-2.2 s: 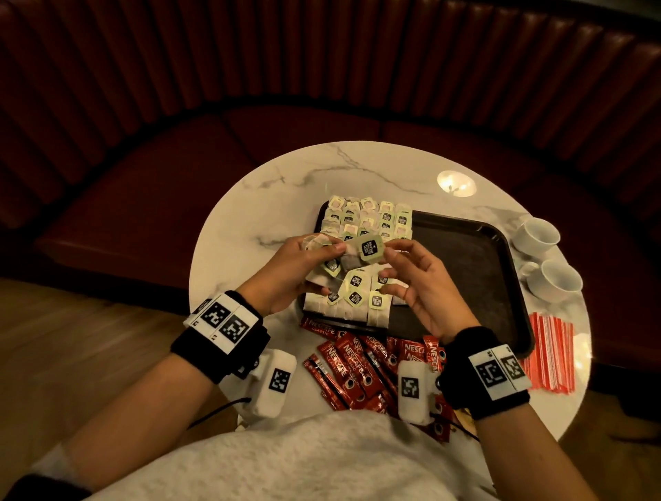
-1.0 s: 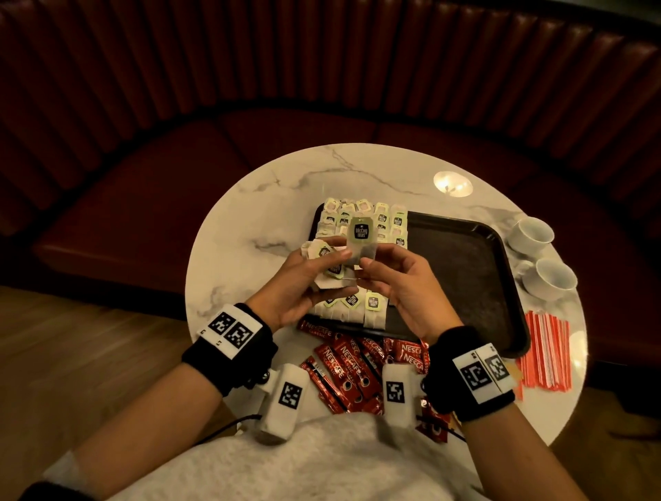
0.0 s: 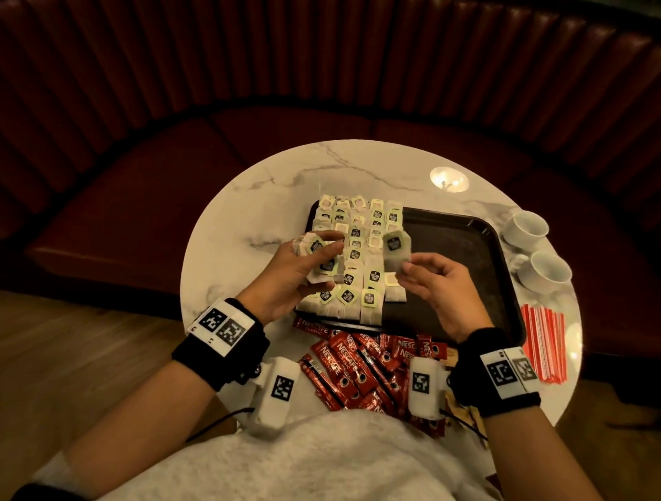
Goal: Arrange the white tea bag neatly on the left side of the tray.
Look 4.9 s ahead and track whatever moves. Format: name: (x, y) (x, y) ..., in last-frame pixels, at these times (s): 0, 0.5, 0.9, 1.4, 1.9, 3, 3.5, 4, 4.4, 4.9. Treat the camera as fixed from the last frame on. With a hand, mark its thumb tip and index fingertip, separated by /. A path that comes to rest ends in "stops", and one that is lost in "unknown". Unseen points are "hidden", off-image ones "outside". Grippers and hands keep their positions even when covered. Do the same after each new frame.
bunch of white tea bags: (319, 256) (318, 269) (328, 279) (332, 277) (329, 273) (323, 261) (327, 272) (328, 272) (342, 271) (339, 265)
white tea bag: (397, 249) (394, 299) (394, 298) (394, 290) stops
white tea bag: hidden hidden hidden hidden (346, 272) (407, 270) (397, 309) stops
left hand: (341, 244)/(343, 234) (340, 262)/(342, 251) (346, 267)/(349, 261) (343, 274)/(358, 255) (337, 238)/(355, 242) (344, 246)/(346, 247) (338, 248)/(351, 254) (335, 244)/(349, 250) (342, 233)/(368, 241) (371, 256)/(365, 245)
right hand: (404, 266)/(404, 258) (403, 302)/(406, 300) (393, 314)/(401, 298) (388, 273)/(395, 265) (360, 279)/(355, 257) (409, 280)/(408, 286) (395, 315)/(407, 307) (411, 293)/(412, 286) (362, 265)/(357, 262) (390, 257)/(385, 254)

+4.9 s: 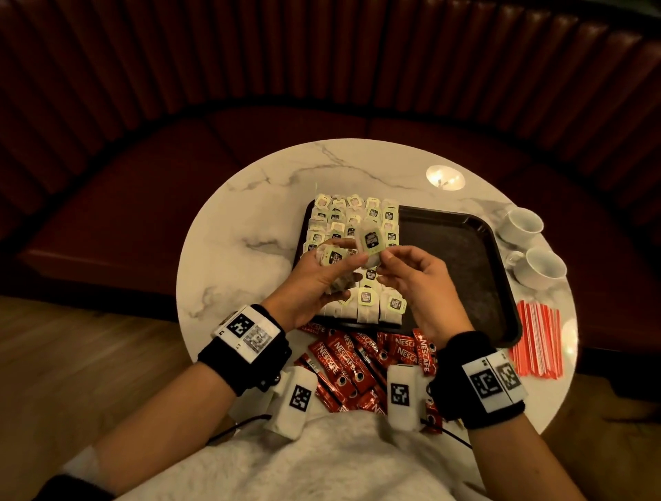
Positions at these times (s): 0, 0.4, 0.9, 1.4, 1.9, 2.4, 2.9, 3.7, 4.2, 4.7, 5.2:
bunch of white tea bags: (335, 263) (328, 259) (328, 255) (336, 258) (333, 256) (344, 312) (342, 310) (344, 304) (353, 270) (326, 264) (319, 266)
white tea bag: (371, 242) (363, 235) (360, 229) (367, 236) (367, 239) (381, 322) (376, 310) (383, 298) (382, 259) (419, 224) (408, 212)
left hand: (366, 254)/(360, 244) (354, 246)/(350, 243) (351, 237)/(350, 237) (368, 248)/(364, 251) (364, 251)/(355, 249) (367, 335)/(362, 326) (366, 325)/(359, 317) (373, 282)/(370, 297) (382, 261)/(379, 263) (330, 235)/(342, 248) (321, 238)/(335, 248)
right hand: (385, 255)/(380, 253) (391, 247)/(385, 246) (369, 264)/(362, 264) (367, 266)/(361, 268) (376, 271)/(371, 274) (394, 305)/(391, 307) (383, 284)/(380, 285) (386, 283)/(380, 282) (382, 273)/(384, 254) (416, 234)/(419, 232) (406, 220)/(414, 219)

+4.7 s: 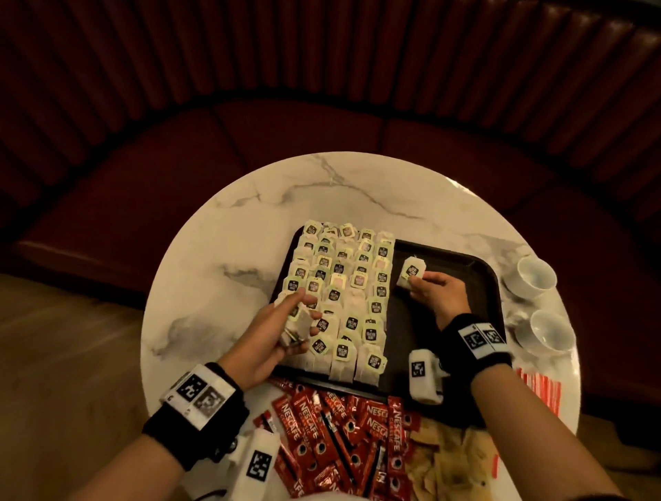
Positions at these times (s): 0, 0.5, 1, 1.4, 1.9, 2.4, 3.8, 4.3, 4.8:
bunch of white tea bags: (296, 319) (290, 318) (289, 317) (299, 309) (325, 304) (318, 300) (319, 292) (336, 282) (324, 292)
white tea bag: (411, 273) (404, 253) stops
white tea bag: hidden hidden hidden hidden (341, 300) (369, 287) (411, 246) (377, 289) (356, 312)
left hand: (304, 288)/(319, 299) (296, 286)/(312, 296) (295, 285)/(312, 294) (303, 287)/(315, 276) (334, 284)/(352, 264) (352, 290)/(348, 282) (342, 282)/(344, 279) (369, 274)/(372, 278) (355, 298)/(350, 284)
right hand: (409, 278)/(414, 275) (402, 256)/(412, 255) (402, 254)/(410, 256) (414, 257)/(409, 255) (354, 314)/(355, 293) (378, 309)/(378, 294) (424, 261)/(422, 253) (389, 306)/(381, 296) (382, 280)/(369, 303)

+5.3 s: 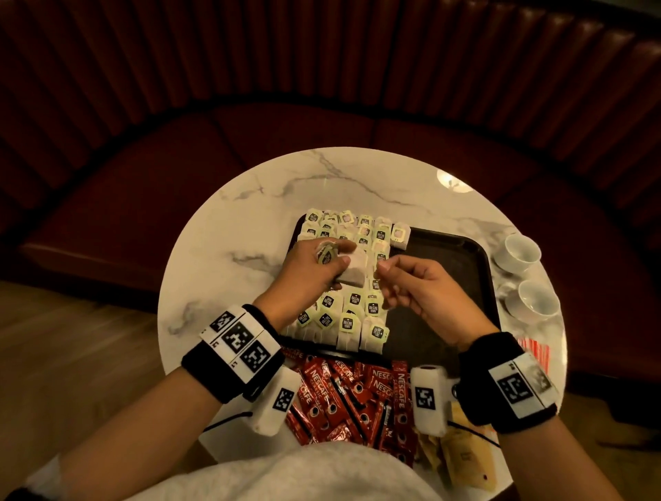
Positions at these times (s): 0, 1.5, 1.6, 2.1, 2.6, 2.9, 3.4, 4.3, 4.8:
bunch of white tea bags: (327, 254) (328, 257) (328, 256) (329, 256) (334, 264) (305, 282) (309, 296) (311, 300) (303, 301)
white tea bag: (400, 236) (400, 236) (400, 236) (400, 236) (400, 236) (400, 236) (400, 236) (398, 235) (408, 249)
white tea bag: (354, 268) (361, 270) (361, 269) (366, 267) (369, 274) (377, 317) (373, 337) stops
left hand: (345, 257)/(354, 244) (359, 263)/(363, 245) (360, 261)/(363, 242) (363, 260)/(367, 236) (361, 262)/(366, 240) (325, 269)/(329, 262) (328, 279)/(334, 277) (326, 278)/(334, 285) (317, 278)/(322, 279)
right hand: (382, 266)/(372, 278) (381, 278)/(372, 261) (380, 276)/(368, 257) (386, 273)/(383, 257) (379, 280)/(382, 263) (383, 323)/(387, 317) (375, 345)/(388, 328) (399, 235)/(405, 243) (409, 250)/(408, 252)

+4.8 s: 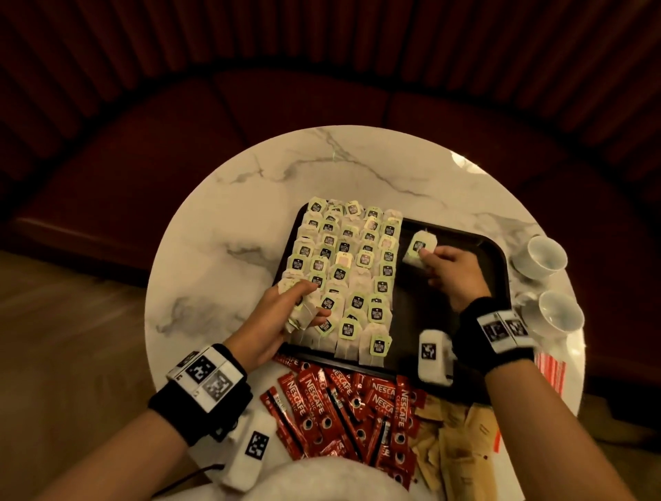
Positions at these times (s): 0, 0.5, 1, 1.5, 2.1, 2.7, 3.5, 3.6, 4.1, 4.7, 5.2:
bunch of white tea bags: (299, 307) (303, 324) (308, 317) (336, 313) (327, 313) (317, 328) (305, 312) (303, 314) (293, 308) (289, 291) (266, 295)
white tea bag: (419, 250) (352, 341) (346, 344) stops
white tea bag: hidden hidden hidden hidden hidden (332, 316) (353, 311) (356, 310) (333, 308) (330, 306) (325, 338)
left hand: (316, 283)/(322, 282) (324, 309)/(326, 307) (310, 291)/(325, 296) (345, 274)/(362, 288) (340, 275)/(362, 280) (329, 270)/(352, 306) (322, 301)/(336, 300) (317, 296)/(331, 298) (323, 306)/(326, 304) (320, 291)/(325, 284) (283, 283)/(294, 288)
right hand: (420, 250)/(419, 253) (347, 342)/(359, 336) (355, 324)/(366, 317) (356, 319)/(357, 316) (347, 321)/(348, 312) (340, 325)/(344, 320) (358, 312)/(345, 297) (358, 310)/(349, 298) (346, 317)/(341, 309) (347, 325)/(348, 313) (335, 335)/(336, 335)

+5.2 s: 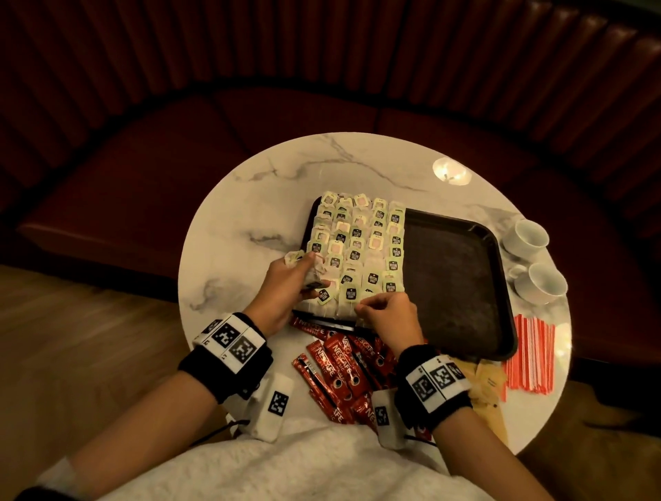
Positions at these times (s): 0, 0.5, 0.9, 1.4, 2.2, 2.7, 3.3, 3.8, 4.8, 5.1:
bunch of white tea bags: (301, 264) (298, 263) (319, 257) (303, 250) (319, 255) (326, 254) (322, 249) (325, 249) (325, 245) (341, 263)
white tea bag: hidden hidden (335, 261) (342, 267) (355, 267) (361, 270) (356, 261) (358, 266) (359, 259) (367, 276)
left hand: (315, 253)/(324, 258) (310, 251)/(324, 260) (325, 239)/(348, 251) (328, 237)/(336, 245) (347, 260)/(342, 259) (356, 264)/(351, 262) (352, 257)/(349, 255) (353, 258)/(351, 255) (353, 255)/(353, 246) (358, 272)/(369, 272)
right hand: (358, 304)/(358, 304) (349, 290)/(352, 294) (338, 268)/(339, 260) (358, 265)/(352, 265) (375, 263)/(374, 246) (382, 252)/(393, 237) (375, 253)/(374, 245) (374, 255)/(371, 252) (389, 251)/(365, 271) (399, 247)/(385, 245)

